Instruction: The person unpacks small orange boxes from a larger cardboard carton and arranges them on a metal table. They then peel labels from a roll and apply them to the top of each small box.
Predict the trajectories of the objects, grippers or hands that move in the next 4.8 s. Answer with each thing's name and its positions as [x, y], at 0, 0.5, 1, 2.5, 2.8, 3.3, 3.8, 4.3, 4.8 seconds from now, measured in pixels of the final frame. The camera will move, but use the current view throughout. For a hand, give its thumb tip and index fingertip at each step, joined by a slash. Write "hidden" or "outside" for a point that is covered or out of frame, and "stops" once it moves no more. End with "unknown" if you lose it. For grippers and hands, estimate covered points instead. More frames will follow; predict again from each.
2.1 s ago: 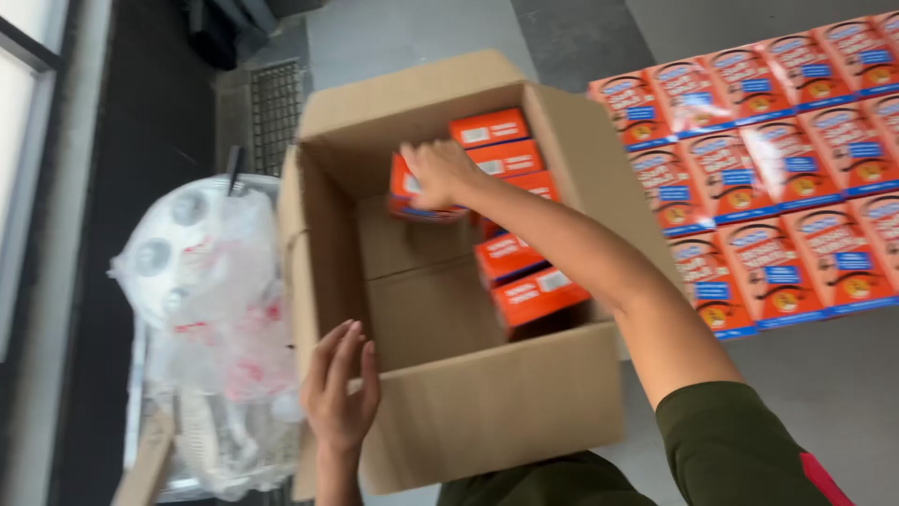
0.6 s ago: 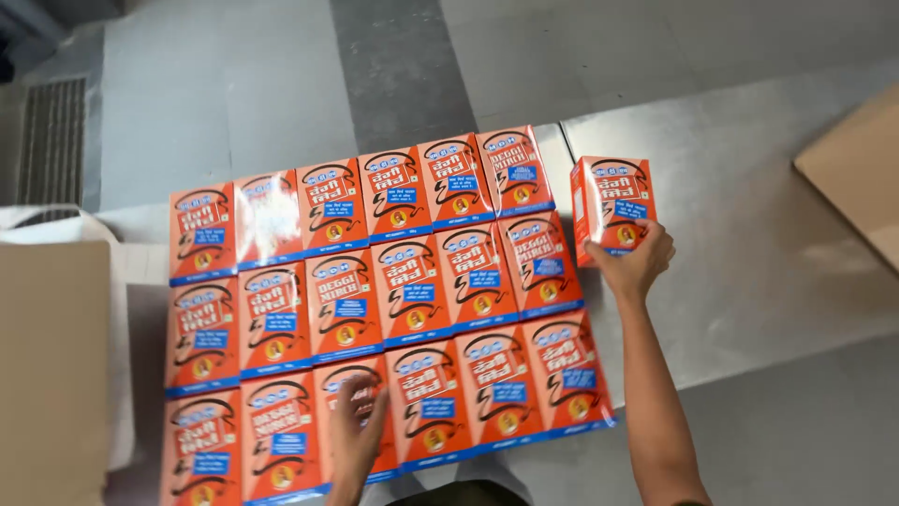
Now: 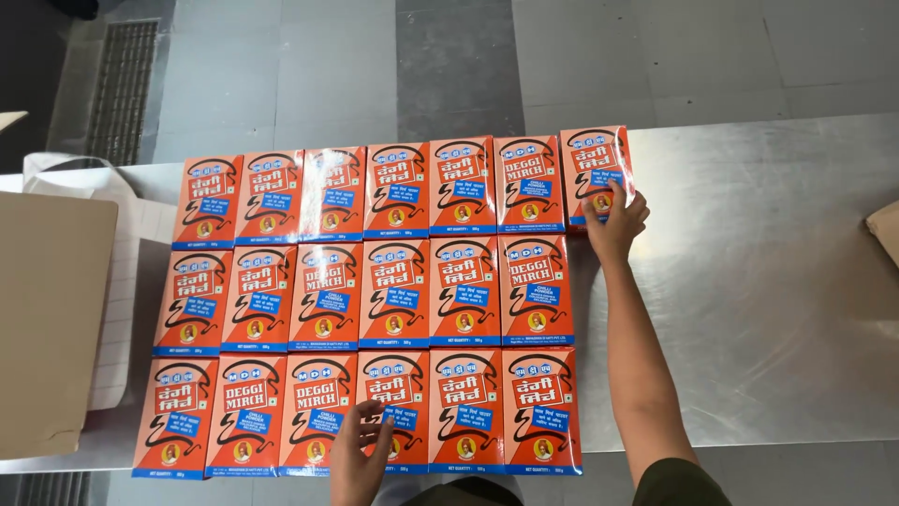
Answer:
orange Deggi Mirch spice box: [597, 174] [621, 156] hidden hidden hidden [594, 147] stops
orange Deggi Mirch spice box: outside outside outside outside outside [413, 284] [636, 257] [605, 245] hidden
left hand: [390, 420]/[377, 406] [298, 426]/[283, 404] [1, 343]/outside outside outside [404, 372]/[385, 320] [486, 446]/[489, 382] [482, 448]/[494, 392] [118, 388]/[99, 357]
right hand: [583, 201]/[612, 181] [613, 194]/[625, 188] [435, 310]/[461, 291] [87, 392]/[97, 364] [2, 355]/[41, 287] [416, 307]/[454, 280] [637, 266]/[677, 244] [609, 252]/[621, 231] [334, 242]/[328, 202]

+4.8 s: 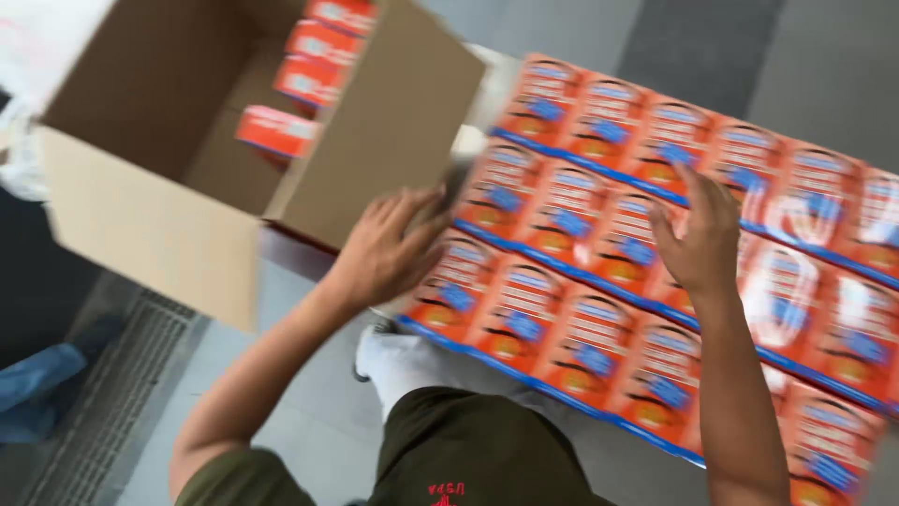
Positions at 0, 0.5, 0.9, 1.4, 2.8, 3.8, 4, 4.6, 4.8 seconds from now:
orange Deggi Mirch spice box: [277, 134] [335, 137] [289, 107] [282, 31] [879, 459] [845, 431] [884, 457] stops
left hand: [440, 253]/[444, 217] [339, 172]/[356, 114] [302, 129]/[289, 70] [279, 74]/[285, 80] [758, 493]/[785, 448] [669, 424]/[691, 384] [554, 365]/[565, 330] [295, 121]/[288, 94] [319, 114]/[314, 57]
right hand: [656, 204]/[686, 165] [336, 140]/[341, 105] [322, 143]/[339, 78] [315, 35]/[376, 24] outside [815, 376]/[872, 359] [708, 318]/[755, 291] [354, 127]/[362, 102] [326, 90]/[326, 71]

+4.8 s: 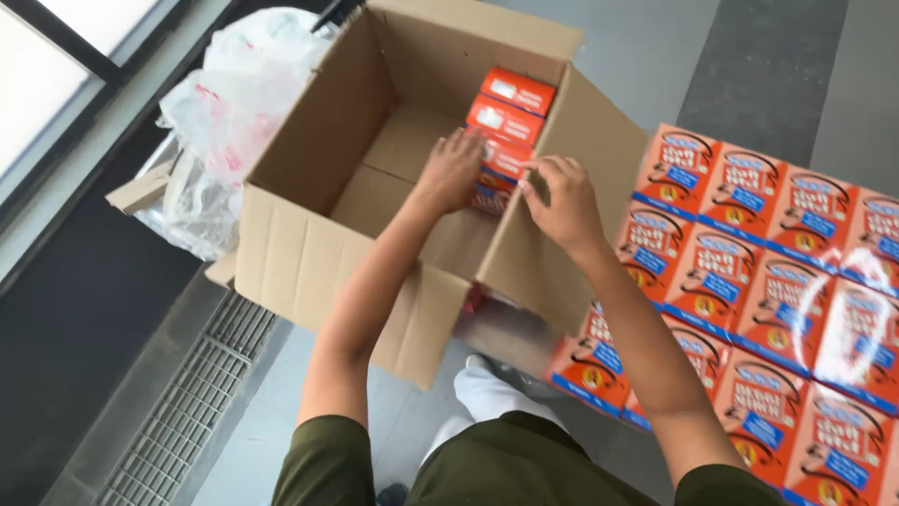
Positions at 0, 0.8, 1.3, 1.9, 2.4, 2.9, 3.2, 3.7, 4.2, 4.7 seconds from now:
orange Deggi Mirch spice box: [499, 159] [460, 130] [454, 114] [719, 320] outside outside outside outside outside hidden
left hand: [475, 188]/[483, 136] [489, 141]/[477, 97] [438, 164]/[425, 158] [606, 274]/[614, 246] outside outside outside outside outside [725, 414]/[733, 390]
right hand: [524, 184]/[527, 166] [506, 168]/[542, 125] [474, 147]/[525, 137] [673, 321]/[721, 272] outside outside outside outside outside [860, 317]/[882, 301]

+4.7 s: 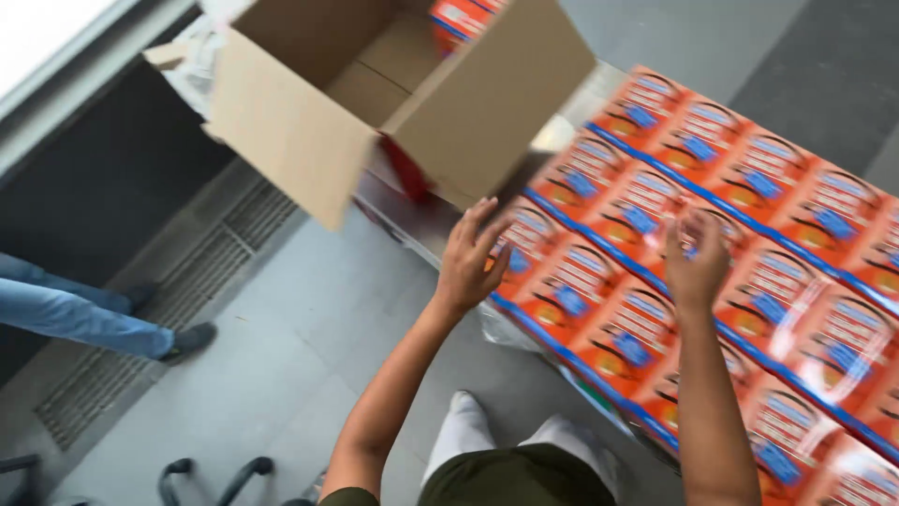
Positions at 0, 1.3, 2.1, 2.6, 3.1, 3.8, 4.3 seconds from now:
orange Deggi Mirch spice box: [461, 20] [458, 57] [538, 235] [815, 505] outside outside outside
left hand: [507, 249]/[509, 219] [405, 107]/[408, 96] [508, 256]/[518, 224] [765, 489]/[764, 441] outside outside [670, 321]/[686, 277]
right hand: [671, 224]/[694, 214] [464, 74]/[506, 47] [527, 312]/[570, 316] outside outside outside outside

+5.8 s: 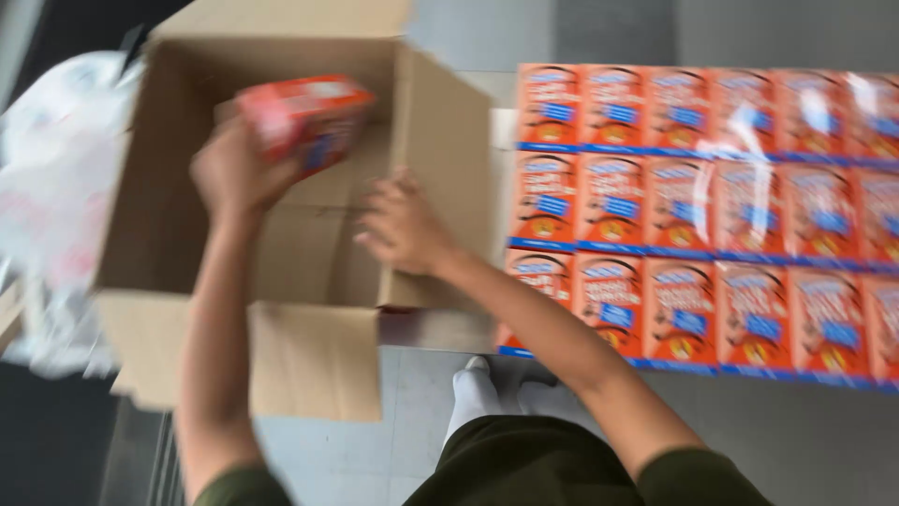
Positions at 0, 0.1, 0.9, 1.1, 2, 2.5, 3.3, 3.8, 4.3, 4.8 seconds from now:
orange Deggi Mirch spice box: [305, 122] [243, 121] [766, 292] outside outside outside stops
left hand: [303, 151]/[261, 137] [251, 159]/[209, 149] [747, 363]/[713, 327] [835, 402]/[834, 357] [877, 399]/outside [758, 387]/[765, 344] [479, 260]/[447, 238] [474, 261]/[453, 236] [495, 273]/[465, 256] [496, 271]/[468, 255]
right hand: [362, 242]/[365, 226] [350, 243]/[352, 210] [801, 303]/[783, 287] outside outside [884, 324]/outside [547, 299]/[553, 267] [706, 311]/[735, 293] [807, 305]/[833, 295] [817, 305]/[843, 294]

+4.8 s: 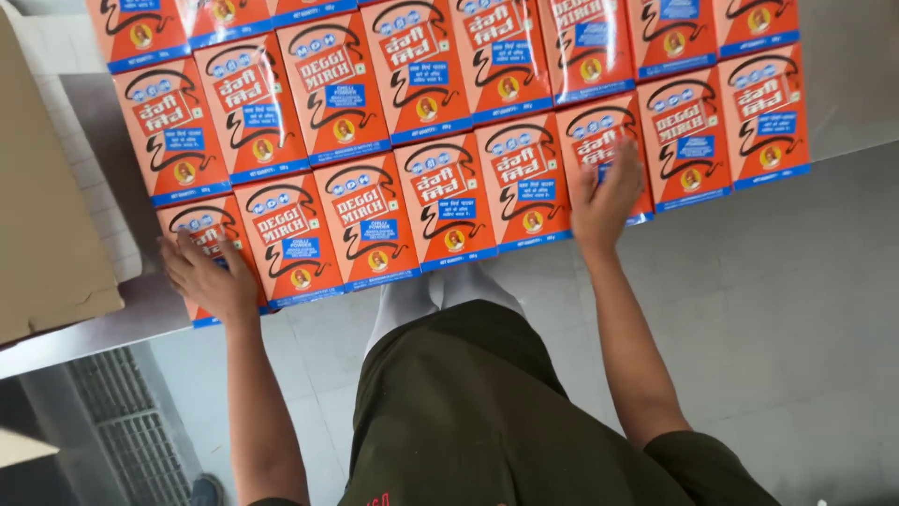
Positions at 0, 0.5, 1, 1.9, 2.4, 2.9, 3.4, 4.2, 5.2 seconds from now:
white strip of labels: [77, 155] [77, 155] [77, 155] outside [223, 137] [135, 377] [319, 411] [265, 382] outside
left hand: [221, 236]/[179, 229] [211, 240]/[159, 235] [186, 158]/[165, 141] outside [314, 205]/[310, 179] [316, 318]/[269, 289] [353, 308]/[361, 302] [292, 294]/[303, 285] [169, 407]/[186, 369]
right hand: [581, 166]/[610, 144] [688, 185]/[705, 177] [546, 180]/[573, 157] [482, 170]/[509, 151] [454, 155]/[432, 152] [393, 287]/[376, 277] [355, 221]/[386, 166] [321, 332]/[308, 262] [220, 437]/[211, 399]

